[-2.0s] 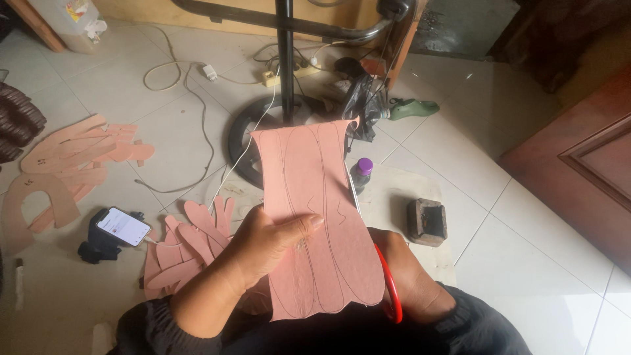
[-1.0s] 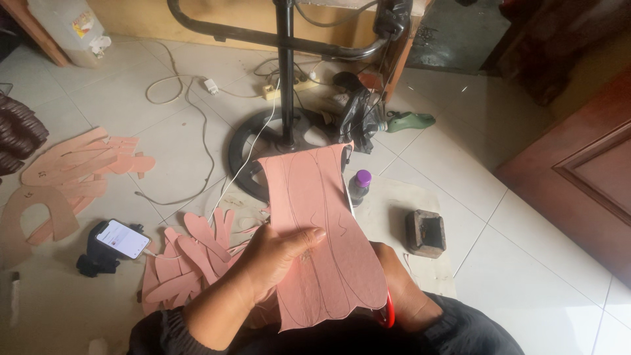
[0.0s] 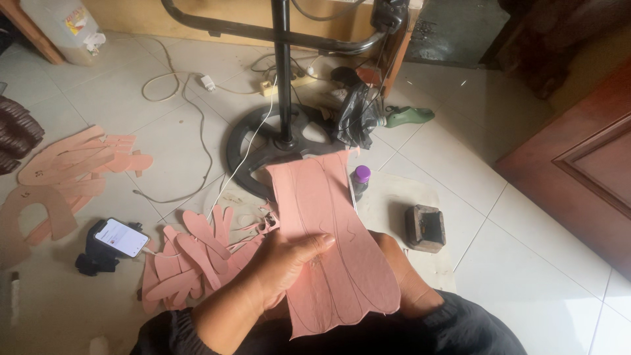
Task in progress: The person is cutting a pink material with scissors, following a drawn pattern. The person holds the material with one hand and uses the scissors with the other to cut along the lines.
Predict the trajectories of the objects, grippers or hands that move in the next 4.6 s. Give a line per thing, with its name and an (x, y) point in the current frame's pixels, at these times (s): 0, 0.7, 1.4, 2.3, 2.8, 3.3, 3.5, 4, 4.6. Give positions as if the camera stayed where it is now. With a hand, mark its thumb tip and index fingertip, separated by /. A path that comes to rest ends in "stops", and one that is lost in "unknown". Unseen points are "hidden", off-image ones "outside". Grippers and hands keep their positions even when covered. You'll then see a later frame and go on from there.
pink sheet with drawn pattern: (328, 240) (332, 239) (342, 245) (344, 253) (345, 259) (323, 269) (322, 269) (333, 277) (316, 276)
red-handled scissors: (353, 192) (354, 187) (358, 186) (361, 193) (375, 227) (357, 243) (358, 244) (365, 246) (359, 245)
left hand: (329, 240)/(332, 240) (333, 235)/(337, 235) (340, 243)/(345, 244) (343, 249)/(349, 249) (341, 261)/(345, 261) (304, 209)/(307, 213) (305, 212)/(309, 218) (316, 218)/(319, 219) (308, 218)/(311, 220)
right hand: (345, 267)/(346, 256) (343, 265)/(342, 254) (338, 251)/(338, 238) (346, 246)/(347, 236) (349, 240)/(358, 224) (354, 258)/(355, 254) (358, 257)/(355, 254) (334, 262)/(331, 244) (342, 250)/(342, 248)

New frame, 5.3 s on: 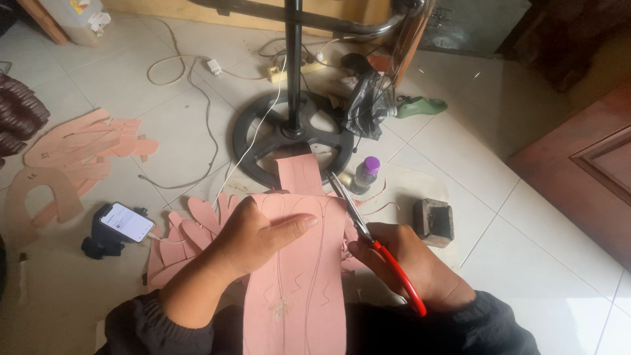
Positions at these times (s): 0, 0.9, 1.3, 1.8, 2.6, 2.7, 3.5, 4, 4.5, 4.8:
pink sheet with drawn pattern: (298, 274) (279, 273) (337, 207) (282, 167) (240, 185) (242, 186) (242, 191) (239, 196) (227, 186) (228, 185)
red-handled scissors: (375, 244) (386, 224) (390, 206) (402, 211) (353, 245) (353, 245) (353, 243) (348, 241) (353, 243) (356, 243)
left hand: (311, 220)/(314, 212) (312, 238)/(304, 213) (329, 209)/(306, 169) (344, 224)/(347, 216) (312, 196)/(325, 196) (312, 195)/(325, 197) (312, 195)/(320, 190) (306, 194)/(316, 194) (301, 195)/(310, 193) (300, 196)/(310, 195)
right hand: (351, 247)/(355, 255) (361, 226)/(366, 242) (370, 207)/(362, 212) (369, 221)/(359, 220) (331, 263)/(331, 247) (329, 260)/(328, 241) (333, 257)/(337, 249) (334, 252)/(335, 246) (347, 255)/(348, 255) (349, 254)/(352, 258)

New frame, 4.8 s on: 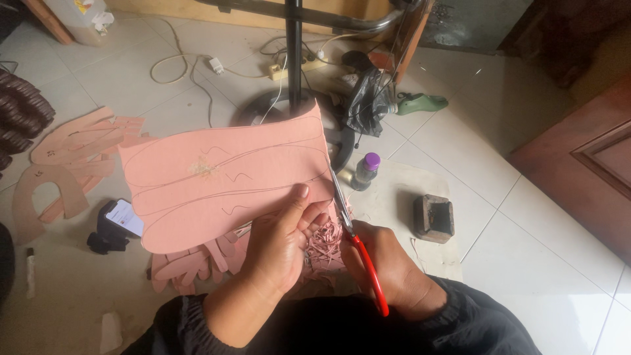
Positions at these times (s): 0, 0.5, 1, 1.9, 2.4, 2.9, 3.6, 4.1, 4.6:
pink sheet with drawn pattern: (229, 179) (251, 167) (253, 154) (284, 119) (280, 109) (291, 107) (298, 108) (295, 110) (282, 123)
red-handled scissors: (355, 237) (364, 237) (369, 244) (344, 237) (351, 233) (352, 240) (355, 243) stops
left hand: (300, 190)/(309, 190) (321, 198)/(334, 202) (322, 198)/(332, 201) (316, 189)/(317, 182) (313, 187)/(314, 181) (318, 196)/(321, 182) (318, 200)/(320, 187) (316, 203)/(318, 190) (295, 181)/(301, 182)
right hand: (347, 247)/(351, 251) (349, 252)/(348, 245) (356, 257)/(360, 249) (331, 248)/(337, 245) (333, 241)/(336, 240) (340, 248)/(346, 249) (345, 252)/(356, 261) (347, 254)/(358, 263) (351, 253)/(362, 259)

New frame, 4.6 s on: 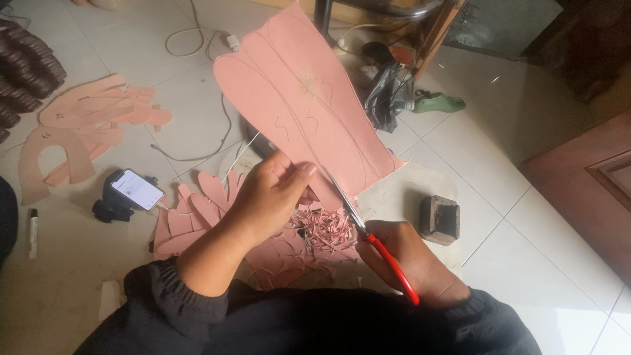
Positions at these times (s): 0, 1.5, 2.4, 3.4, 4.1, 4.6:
pink sheet with drawn pattern: (304, 106) (308, 117) (327, 135) (330, 130) (325, 129) (323, 128)
red-handled scissors: (369, 235) (366, 241) (361, 247) (363, 247) (360, 243) (358, 242)
left hand: (311, 168)/(315, 169) (307, 165)/(307, 173) (315, 180)/(316, 182) (322, 183)/(324, 178) (321, 178)/(323, 174) (320, 176)/(325, 166)
right hand: (360, 245)/(369, 252) (359, 253)/(369, 265) (351, 260)/(352, 274) (349, 258)/(345, 267) (351, 251)/(356, 267) (350, 251)/(355, 265)

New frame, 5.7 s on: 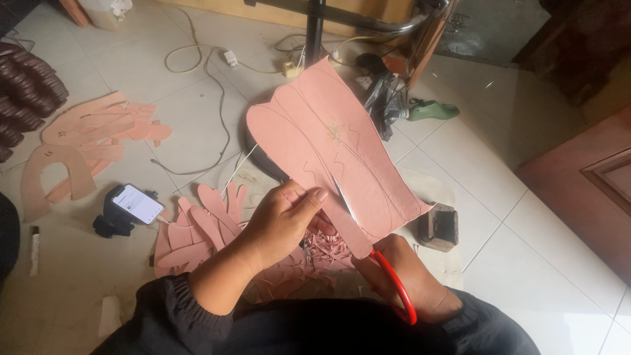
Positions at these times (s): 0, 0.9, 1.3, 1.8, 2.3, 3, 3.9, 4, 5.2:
pink sheet with drawn pattern: (332, 153) (334, 157) (297, 129) (324, 165) (332, 180) (329, 172) (336, 171) (336, 170) (343, 180)
red-handled scissors: (373, 253) (375, 252) (354, 252) (354, 251) (358, 252) stops
left hand: (321, 191)/(326, 201) (321, 187)/(328, 196) (295, 164)/(295, 166) (309, 193)/(307, 205) (316, 199)/(326, 210) (308, 189)/(319, 196) (319, 194)/(325, 206) (318, 194)/(323, 206) (325, 201)/(334, 213)
right hand: (358, 268)/(369, 279) (351, 256)/(347, 250) (338, 264)/(342, 282) (342, 262)/(339, 283) (346, 263)/(338, 277) (350, 270)/(334, 263) (350, 262)/(344, 263) (349, 265)/(346, 268) (346, 263)/(339, 258)

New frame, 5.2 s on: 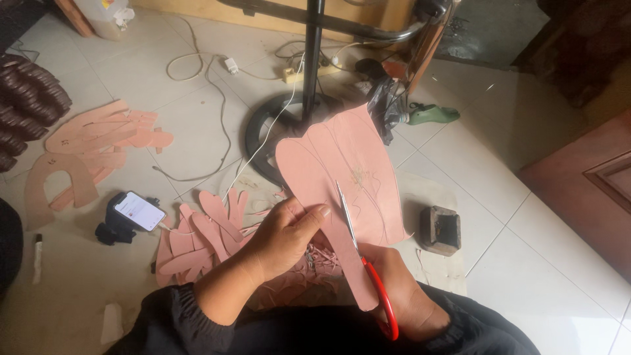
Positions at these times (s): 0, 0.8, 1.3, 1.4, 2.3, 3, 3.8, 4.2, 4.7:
pink sheet with drawn pattern: (343, 187) (344, 186) (351, 199) (353, 197) (358, 202) (366, 208) (364, 215) (356, 212) (362, 219)
left hand: (326, 208)/(335, 220) (329, 209)/(342, 227) (321, 193)/(326, 188) (323, 192)/(329, 190) (333, 205)/(329, 206) (341, 213)/(334, 213) (345, 220)/(344, 221) (330, 199)/(329, 190) (338, 213)/(336, 215)
right hand: (347, 270)/(341, 265) (352, 269)/(345, 251) (356, 270)/(351, 256) (355, 269)/(350, 256) (348, 276)/(347, 259) (355, 271)/(355, 255) (362, 260)/(356, 257) (365, 264)/(360, 268) (362, 266)/(353, 257)

